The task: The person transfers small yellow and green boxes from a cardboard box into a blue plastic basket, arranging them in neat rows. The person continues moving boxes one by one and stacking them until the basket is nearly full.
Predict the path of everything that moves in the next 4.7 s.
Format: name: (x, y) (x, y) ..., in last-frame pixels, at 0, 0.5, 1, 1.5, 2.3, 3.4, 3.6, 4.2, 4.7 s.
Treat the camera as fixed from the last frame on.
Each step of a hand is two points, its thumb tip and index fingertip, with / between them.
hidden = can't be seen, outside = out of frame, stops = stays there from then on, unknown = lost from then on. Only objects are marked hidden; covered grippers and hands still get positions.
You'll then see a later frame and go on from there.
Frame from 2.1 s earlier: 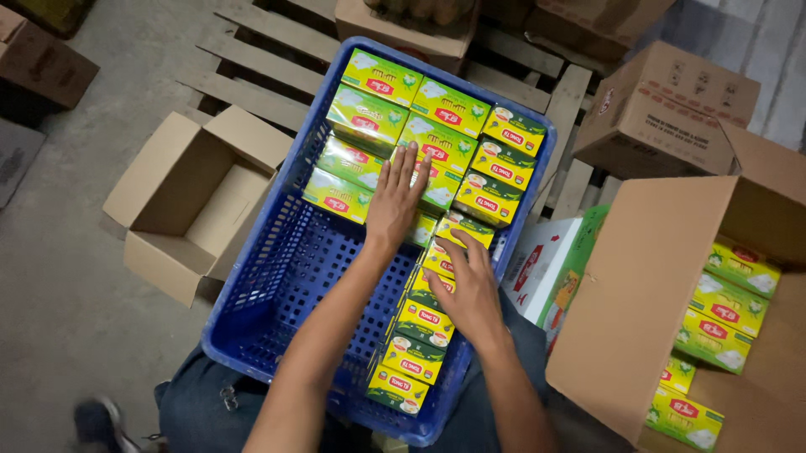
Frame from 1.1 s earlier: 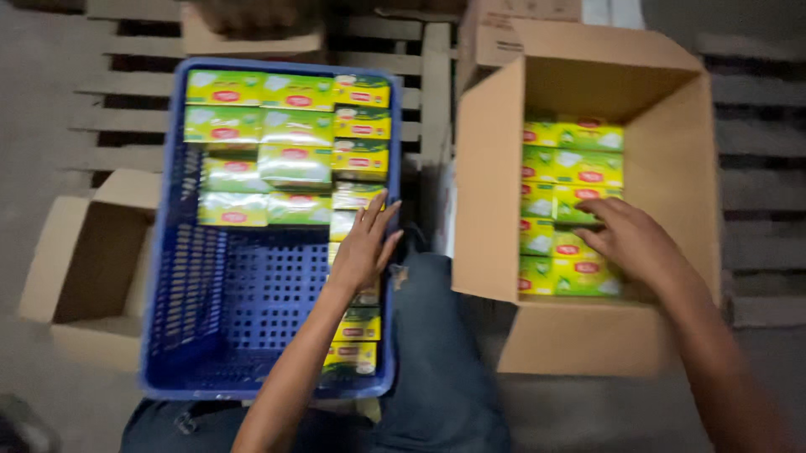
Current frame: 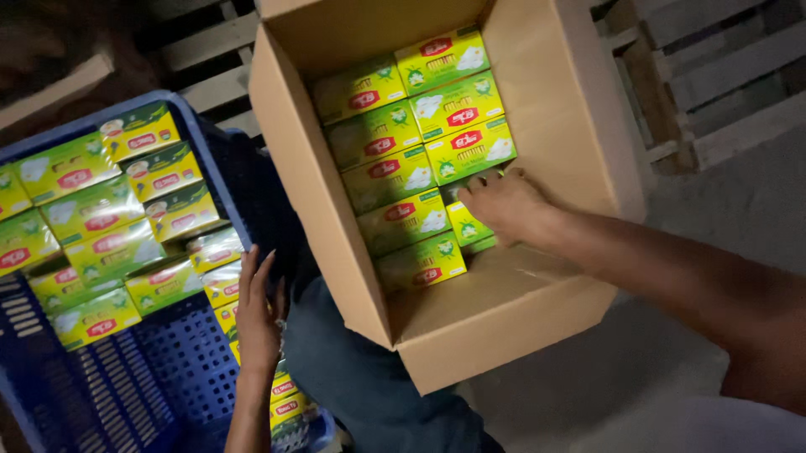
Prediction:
yellow-green tea box: (481, 214) (483, 208) (486, 196) (411, 214) (145, 410) (6, 318) (10, 311) (18, 295) (28, 293)
left hand: (281, 280)/(274, 254) (282, 285)/(277, 257) (285, 293)/(275, 264) (198, 386)/(178, 356) (174, 426)/(101, 408) (19, 314)/outside (29, 312)/outside (57, 317)/(2, 276) (54, 297)/(14, 269)
right hand: (506, 231)/(476, 196) (494, 189)/(490, 188) (527, 222)/(502, 161) (475, 244)/(489, 123) (209, 399)/(146, 365) (164, 366)/(130, 342) (162, 367)/(131, 343) (160, 374)/(130, 350) (171, 373)/(142, 351)

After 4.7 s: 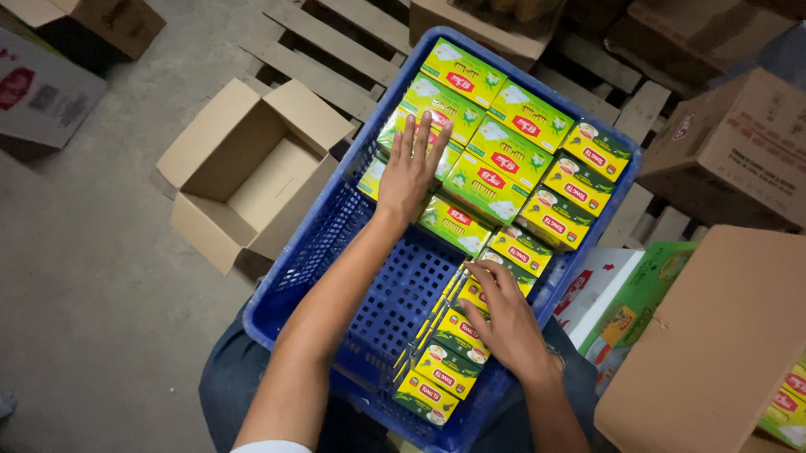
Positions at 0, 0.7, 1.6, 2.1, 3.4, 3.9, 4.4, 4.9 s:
yellow-green tea box: (783, 419) (783, 419) (767, 400) (751, 393) (778, 408) outside (654, 362) (472, 324)
left hand: (416, 156)/(448, 129) (412, 198)/(444, 156) (547, 346)/(563, 319) (539, 343)/(550, 313) (538, 344)/(554, 316) (537, 368)/(556, 333) (458, 363)/(469, 321) (455, 351)/(471, 296)
right hand: (465, 301)/(465, 267) (495, 350)/(495, 318) (754, 435)/(776, 398) (738, 428)/(784, 391) outside outside (645, 404)/(712, 334) (465, 355)/(474, 283)

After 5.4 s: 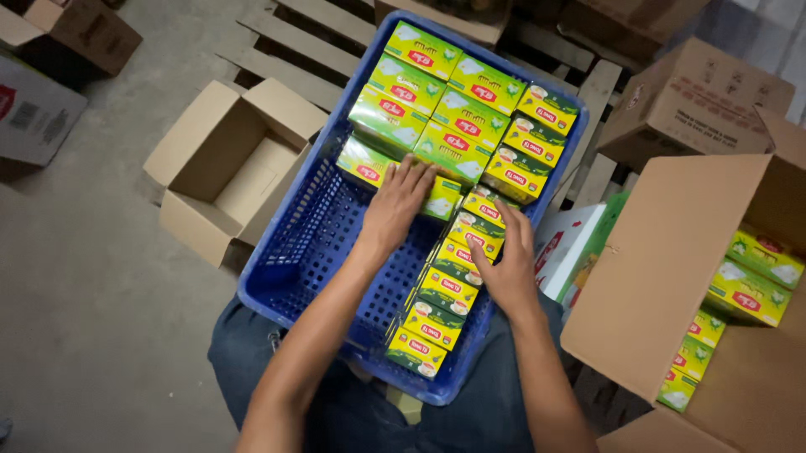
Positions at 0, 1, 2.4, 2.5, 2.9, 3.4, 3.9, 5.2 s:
yellow-green tea box: (426, 191) (440, 183) stops
yellow-green tea box: (749, 292) (749, 292) (749, 292) (749, 292) (749, 292) (749, 292) (749, 292) (731, 292)
left hand: (421, 193)/(435, 168) (438, 192)/(457, 165) (446, 193)/(458, 170) (465, 220)/(468, 168) (462, 204)/(466, 167) (459, 242)/(461, 214) (448, 325)/(474, 308) (467, 339)/(477, 320)
right hand: (472, 241)/(497, 202) (476, 237)/(497, 201) (473, 242)/(485, 210) (472, 243)/(486, 211) (468, 245)/(477, 216) (511, 333)/(509, 309) (652, 448)/(646, 440) (716, 319)/(764, 282)

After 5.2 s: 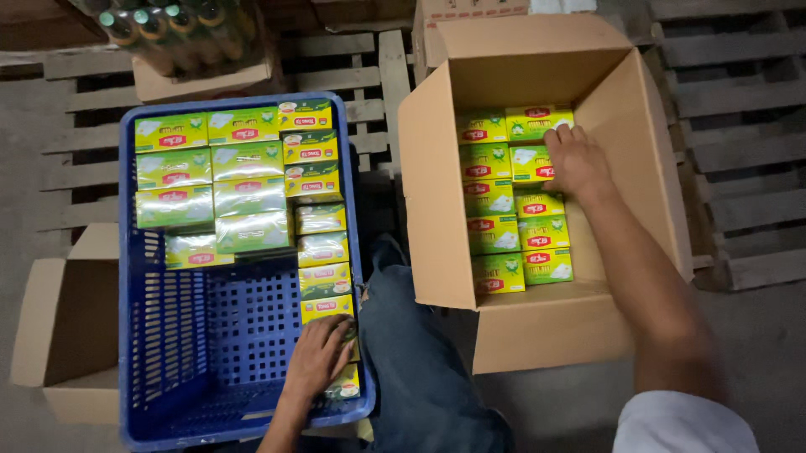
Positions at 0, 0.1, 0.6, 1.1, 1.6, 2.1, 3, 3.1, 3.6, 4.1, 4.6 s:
yellow-green tea box: (539, 164) (539, 166) (545, 167) (527, 112) (306, 291) (280, 330) (165, 294) (163, 284) (175, 241) stops
left hand: (354, 343)/(350, 322) (352, 342)/(349, 320) (348, 344)/(347, 323) (319, 347)/(318, 329) (273, 360)/(229, 327) (286, 357)/(251, 316) (177, 301)/(167, 279) (177, 284)/(167, 263) (181, 247)/(184, 225) (184, 253)/(180, 225) (190, 258)/(177, 229)
right hand: (546, 191)/(553, 141) (544, 196)/(552, 144) (564, 194)/(560, 145) (541, 158)/(561, 77) (340, 312)/(306, 258) (310, 344)/(269, 306) (265, 326)/(245, 288) (267, 323)/(246, 286) (276, 322)/(258, 289) (279, 329)/(258, 298) (280, 332)/(258, 302)

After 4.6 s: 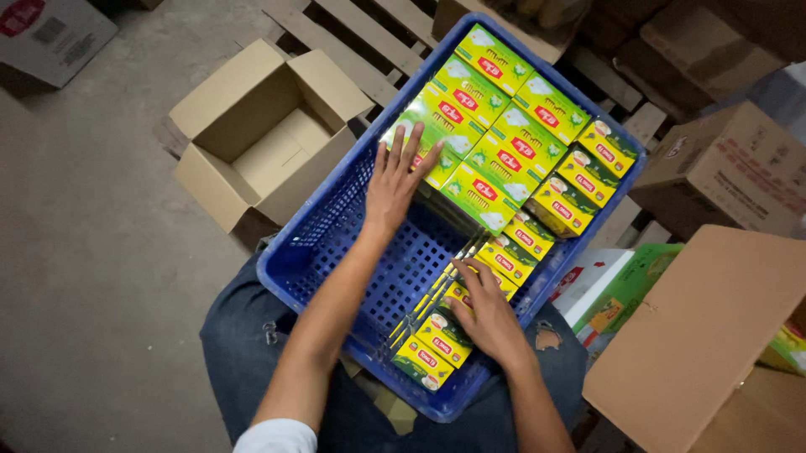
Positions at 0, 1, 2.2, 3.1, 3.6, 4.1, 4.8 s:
yellow-green tea box: (788, 349) (788, 349) (788, 349) (788, 349) (788, 349) (788, 349) (740, 317)
left hand: (415, 169)/(443, 145) (384, 158)/(420, 140) (509, 184)/(471, 130) (540, 150)/(518, 85) (517, 144)/(502, 110) (609, 312)/(627, 292) (728, 419)/(724, 420)
right hand: (449, 301)/(452, 261) (443, 314)/(444, 278) (443, 315)/(445, 281) (447, 314)/(446, 285) (461, 327)/(458, 296) outside (795, 343)/(779, 330)

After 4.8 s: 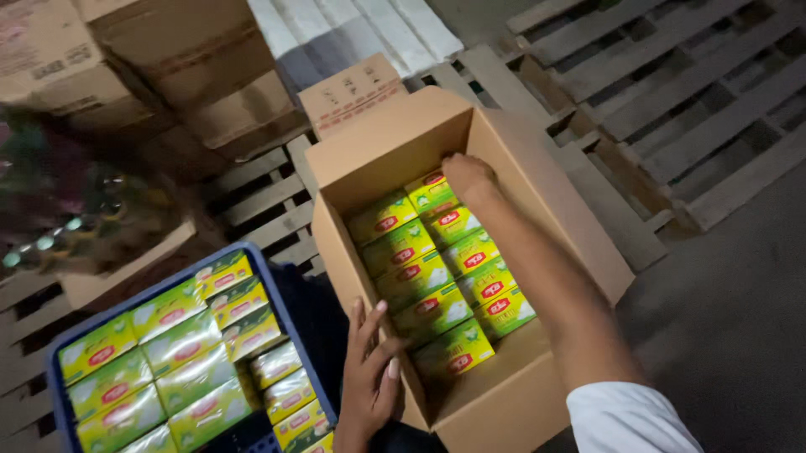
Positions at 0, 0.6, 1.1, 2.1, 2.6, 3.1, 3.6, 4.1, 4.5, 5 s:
yellow-green tea box: (435, 191) (437, 198) (394, 235) (144, 437) (161, 305) (162, 291) (148, 298) (131, 307) stops
left hand: (393, 361)/(408, 348) (391, 360)/(405, 345) (355, 423)/(332, 381) outside/(112, 433) (180, 336)/(133, 295) (170, 330)/(139, 275) (164, 319)/(113, 278) (289, 348)/(238, 300) (400, 343)/(351, 296) (396, 348)/(345, 308)
right hand: (459, 169)/(452, 170) (474, 204)/(450, 172) (431, 261)/(418, 205) outside/(140, 405) (208, 346)/(201, 326) (200, 347)/(195, 334) (202, 355)/(195, 342) (210, 402)/(205, 392) (462, 330)/(446, 303) (456, 316)/(430, 287)

